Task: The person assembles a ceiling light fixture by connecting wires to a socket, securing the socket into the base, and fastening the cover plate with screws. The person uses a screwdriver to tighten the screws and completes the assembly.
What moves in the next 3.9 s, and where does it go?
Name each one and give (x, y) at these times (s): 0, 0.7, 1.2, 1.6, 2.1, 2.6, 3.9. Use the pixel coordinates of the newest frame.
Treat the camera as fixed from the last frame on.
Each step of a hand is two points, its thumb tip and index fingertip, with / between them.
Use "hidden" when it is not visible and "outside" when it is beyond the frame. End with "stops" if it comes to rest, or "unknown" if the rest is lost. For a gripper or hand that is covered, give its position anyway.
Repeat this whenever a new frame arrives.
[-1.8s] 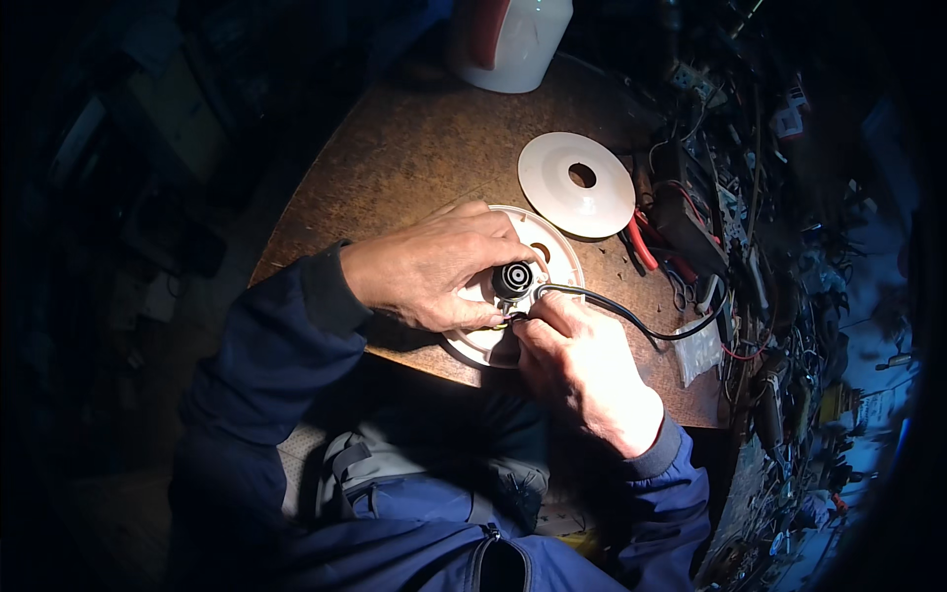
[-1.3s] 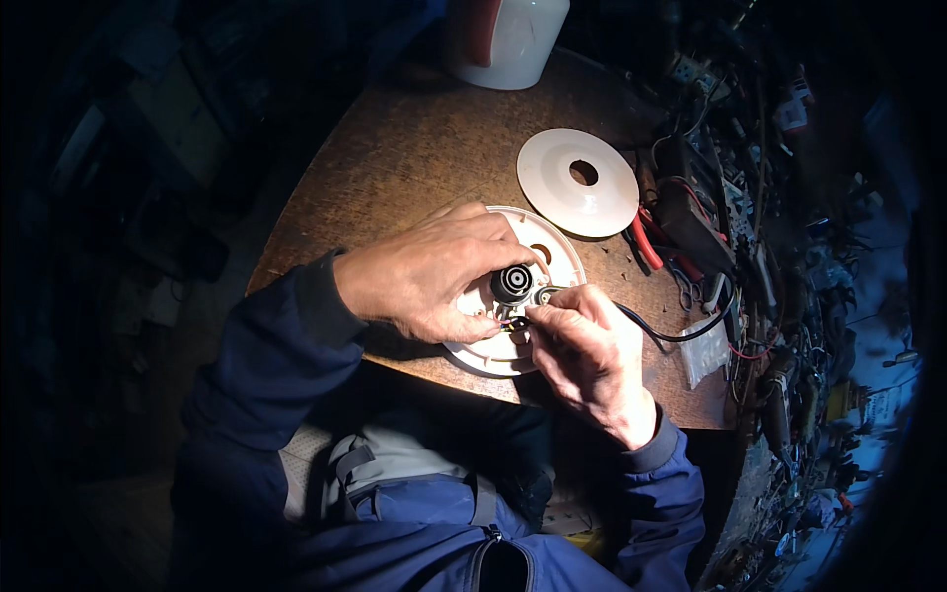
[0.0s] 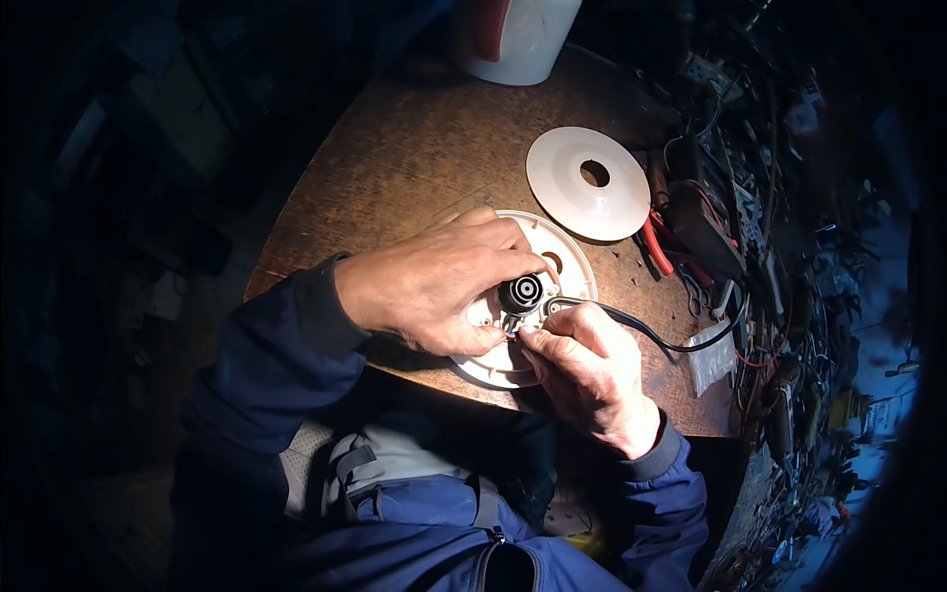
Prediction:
black power cord: (629, 320) (624, 318) (586, 303) (598, 304) (594, 305) (587, 306) (567, 308)
right hand: (530, 351)/(529, 337) (530, 371)/(524, 349) (597, 313)/(605, 293) (609, 318)/(610, 302) (577, 312)/(579, 298) (571, 316)/(571, 300) (561, 320)/(565, 303)

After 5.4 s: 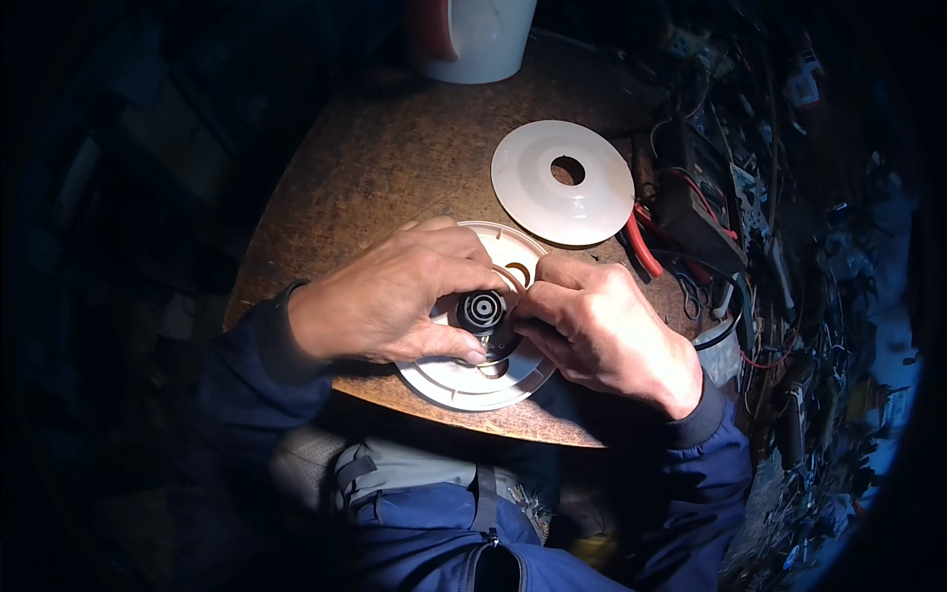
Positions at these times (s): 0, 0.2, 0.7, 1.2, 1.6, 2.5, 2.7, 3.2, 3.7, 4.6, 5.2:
white cover disc with center hole: (562, 182) (562, 182) (562, 182) (562, 182) (562, 182) (557, 177) (558, 177) (554, 202) (483, 297) (475, 315) (517, 265)
black power cord: (521, 323) (516, 329) (546, 303) (563, 318) (550, 312) (713, 343) stops
left hand: (468, 360)/(504, 291) (471, 364)/(501, 291) (473, 360)/(503, 290) (480, 359)/(508, 285) (470, 348)/(500, 284) (468, 351)/(504, 285) (483, 328)/(508, 275) (441, 187)/(448, 159) (451, 230)/(462, 214) (449, 248)/(445, 208) (404, 168)/(431, 155)
right hand: (528, 332)/(535, 318) (524, 319)/(522, 298) (543, 313)/(538, 299) (566, 349)/(545, 311) (558, 367)/(570, 295) (558, 231)/(564, 173) (568, 239)/(570, 169) (546, 284)/(576, 201) (548, 296)/(573, 223) (545, 289)/(554, 252) (602, 226)/(590, 231)

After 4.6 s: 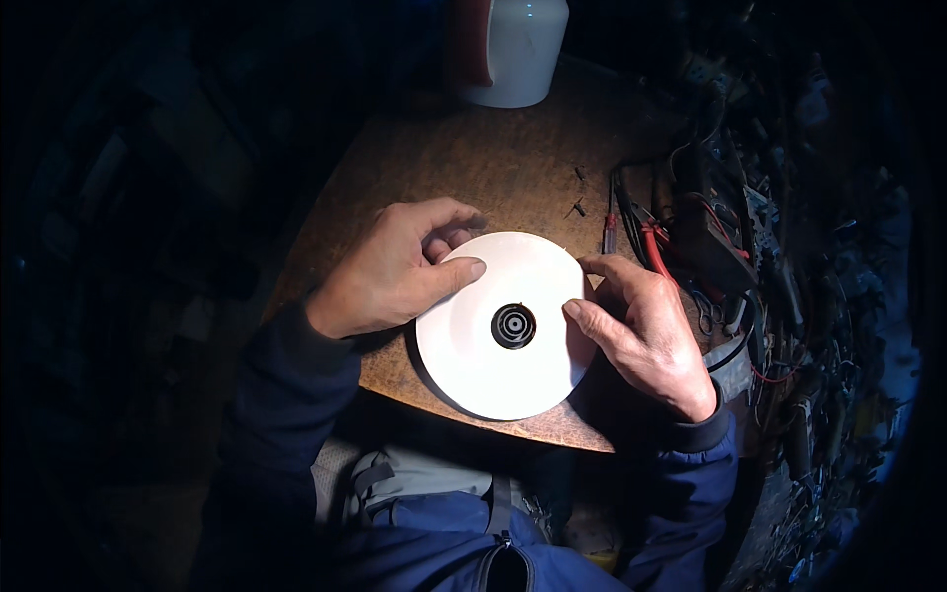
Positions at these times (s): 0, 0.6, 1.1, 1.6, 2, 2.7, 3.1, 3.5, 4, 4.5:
white cover disc with center hole: (506, 326) (544, 281) (506, 326) (508, 333) (507, 326) (512, 326) (510, 332) (519, 319) (511, 325) (508, 332)
left hand: (485, 263)/(479, 226) (446, 187)/(468, 175) (491, 286)/(480, 239) (473, 303)/(471, 249) (485, 308)/(465, 259) (460, 438)/(525, 275) (469, 429)/(525, 279) (481, 437)/(538, 261) (474, 424)/(531, 273) (468, 424)/(511, 284)
right hand: (571, 302)/(579, 270) (624, 246)/(612, 250) (586, 300)/(594, 304) (582, 310)/(591, 304) (577, 317)/(587, 304) (545, 400)/(574, 264) (531, 446)/(544, 274) (540, 435)/(556, 264) (526, 440)/(545, 271) (525, 440)/(547, 285)

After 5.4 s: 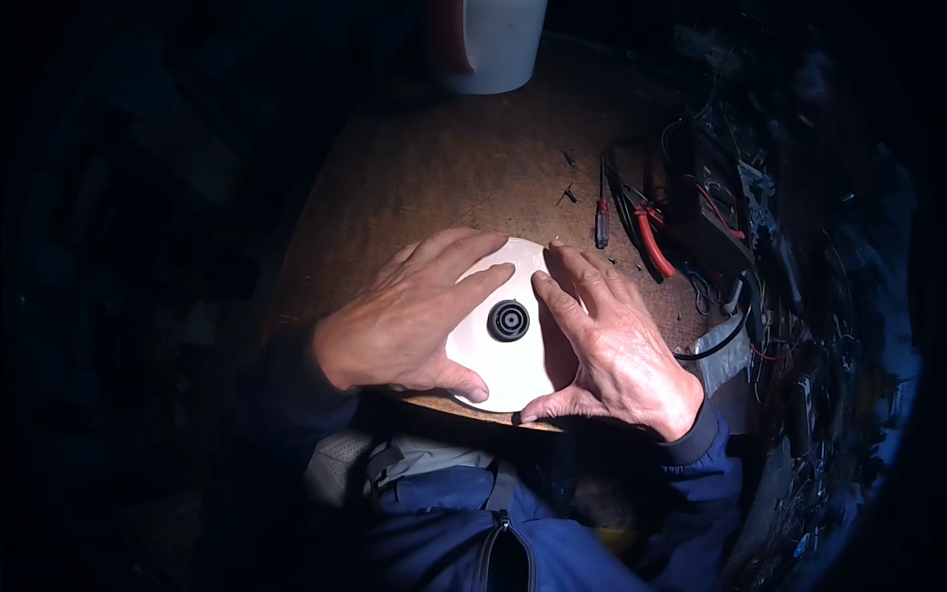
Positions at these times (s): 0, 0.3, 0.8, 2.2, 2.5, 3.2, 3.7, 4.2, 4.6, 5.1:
round white base with black socket: (507, 323) (507, 321) (504, 284) (474, 192) (476, 194) (486, 212) (495, 217) (498, 219) (503, 222) (500, 229)
white cover disc with center hole: (507, 323) (508, 315) (505, 261) hidden hidden hidden hidden hidden hidden hidden
left hand: (475, 401)/(502, 267) (473, 382)/(497, 262) (458, 284)/(489, 238) (456, 167)/(464, 143) (459, 166)/(467, 147) (479, 191)/(478, 170) (494, 191)/(499, 173) (505, 201)/(509, 184) (507, 202)/(508, 186) (502, 206)/(498, 191)
right hand: (534, 418)/(550, 278) (534, 387)/(540, 324) (538, 313)/(555, 268) (746, 207)/(745, 191) (643, 274)/(645, 267) (611, 286)/(619, 287) (513, 277)/(505, 267) (511, 275)/(513, 268) (510, 294)/(508, 274) (514, 285)/(505, 272)

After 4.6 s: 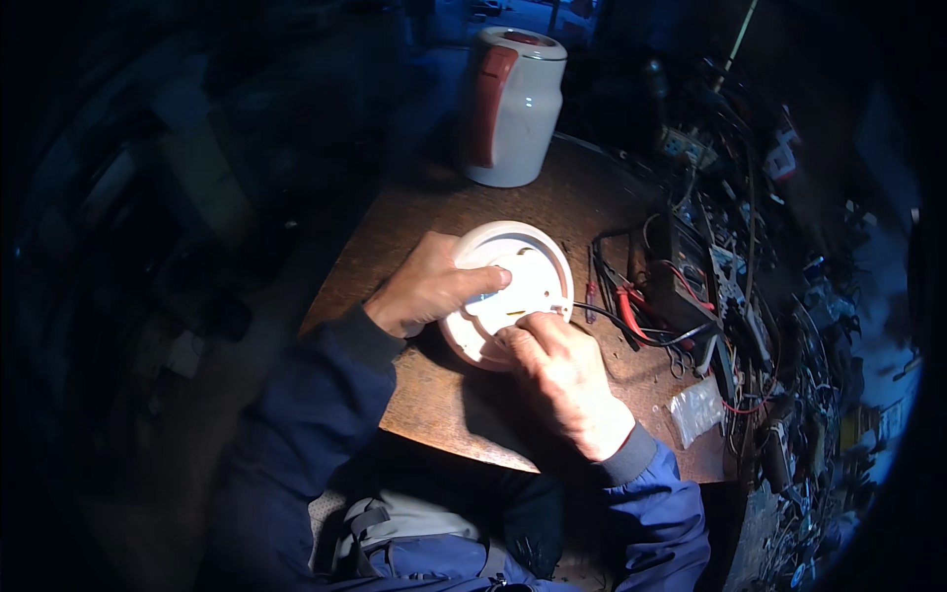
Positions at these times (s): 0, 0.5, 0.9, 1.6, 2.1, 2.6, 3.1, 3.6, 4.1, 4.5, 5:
small dark screw: hidden hidden hidden hidden hidden hidden (571, 337) (562, 322) (560, 321) (559, 322) hidden
left hand: (511, 278)/(511, 266) (506, 282)/(501, 271) (507, 283)/(506, 273) (499, 285)/(498, 277) (499, 284)/(501, 276) (492, 282)/(490, 271) (499, 286)/(497, 276) (508, 288)/(505, 276) (508, 287)/(507, 276) (505, 288)/(504, 276) (499, 287)/(497, 278)
right hand: (508, 356)/(508, 338) (512, 348)/(506, 336) (507, 360)/(502, 345) (506, 370)/(497, 347) (665, 374)/(669, 363) (653, 384)/(655, 378) (578, 364)/(577, 354) (569, 329)/(569, 322) (569, 324)/(573, 323) (570, 332)/(570, 322) (599, 327)/(594, 299)

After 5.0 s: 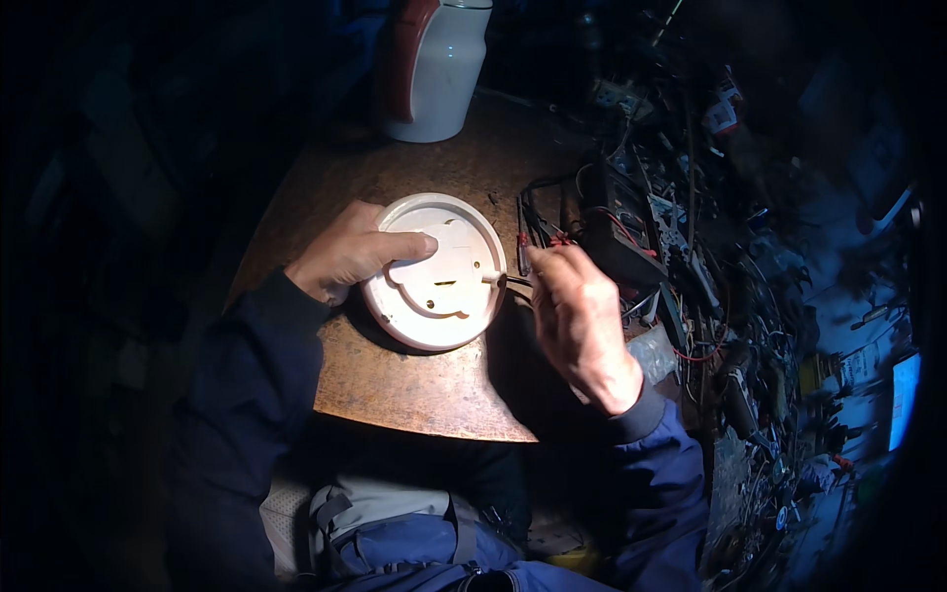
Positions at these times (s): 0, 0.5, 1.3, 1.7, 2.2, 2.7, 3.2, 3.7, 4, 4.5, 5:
left hand: (430, 245)/(428, 238) (429, 251)/(424, 241) (439, 249)/(432, 249) (434, 250)/(432, 249) (430, 250)/(424, 247) (426, 248)/(424, 250) (418, 259)/(427, 257) (421, 263)/(437, 255) (426, 263)/(421, 268) (411, 258)/(423, 253) (413, 259)/(425, 251)
right hand: (540, 281)/(532, 251) (565, 310)/(560, 292) (482, 278)/(486, 271) (482, 297)/(478, 281) (573, 289)/(569, 275) (567, 297)/(569, 287) (449, 255)/(450, 244) (433, 247)/(438, 232) (435, 245)/(436, 227) (446, 230)/(456, 224) (632, 285)/(634, 278)

